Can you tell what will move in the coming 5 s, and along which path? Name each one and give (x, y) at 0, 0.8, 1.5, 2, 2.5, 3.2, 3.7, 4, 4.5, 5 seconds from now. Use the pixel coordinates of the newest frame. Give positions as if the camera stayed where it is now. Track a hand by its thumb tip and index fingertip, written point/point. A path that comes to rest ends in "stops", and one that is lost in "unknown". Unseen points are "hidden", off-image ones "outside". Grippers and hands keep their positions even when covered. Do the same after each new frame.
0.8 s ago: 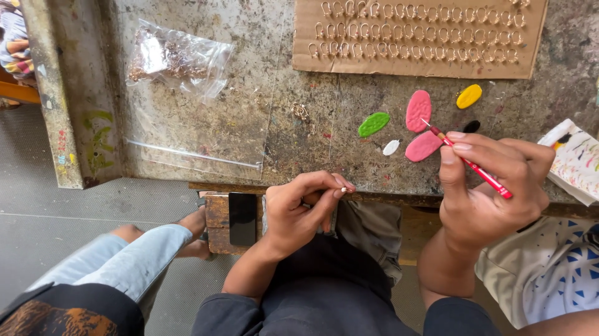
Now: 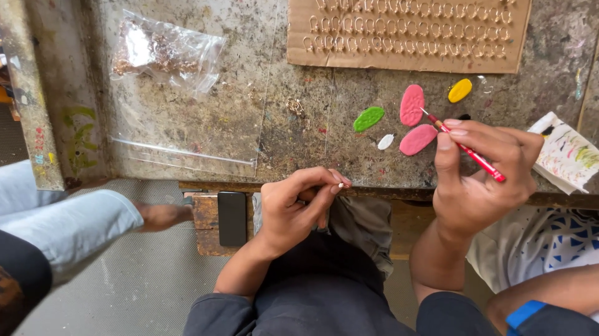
red needle-tipped tool: (465, 147) (463, 146) (462, 145) (462, 146) (477, 157) (429, 216) (404, 209) stops
right hand: (448, 127)/(459, 136) (445, 126)/(458, 136) (444, 125)/(457, 135) (445, 127)/(458, 135) (463, 141)/(480, 150) (392, 209)/(401, 213) (367, 192)/(380, 195) stops

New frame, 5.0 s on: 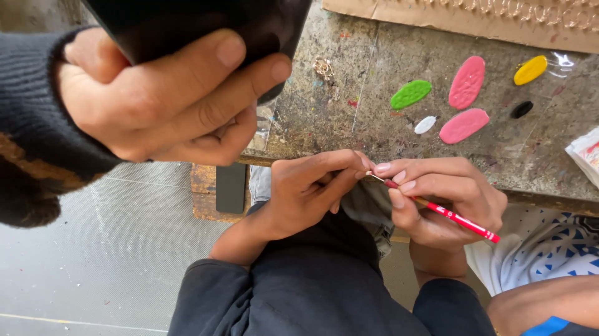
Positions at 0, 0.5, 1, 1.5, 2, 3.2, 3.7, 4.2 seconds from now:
red needle-tipped tool: (437, 208) (438, 207) (438, 207) (438, 207) (438, 208) (439, 208) (445, 213) (412, 209)
small gold earring with white bead: (369, 173) (370, 172) (369, 173) (369, 173) (370, 173) (369, 174) (370, 182) (370, 194)
left hand: (357, 171)/(360, 171) (358, 171)/(362, 166) (358, 170)/(361, 175) (357, 171)/(363, 171) (357, 171)/(362, 171) (358, 172)/(362, 171) (359, 179)/(361, 177) (362, 192)/(362, 194)
right hand: (394, 181)/(408, 189) (395, 182)/(409, 189) (396, 180)/(410, 190) (395, 178)/(408, 187) (394, 181)/(409, 191) (397, 180)/(411, 189) (420, 183)/(406, 183) (383, 182)/(378, 186)

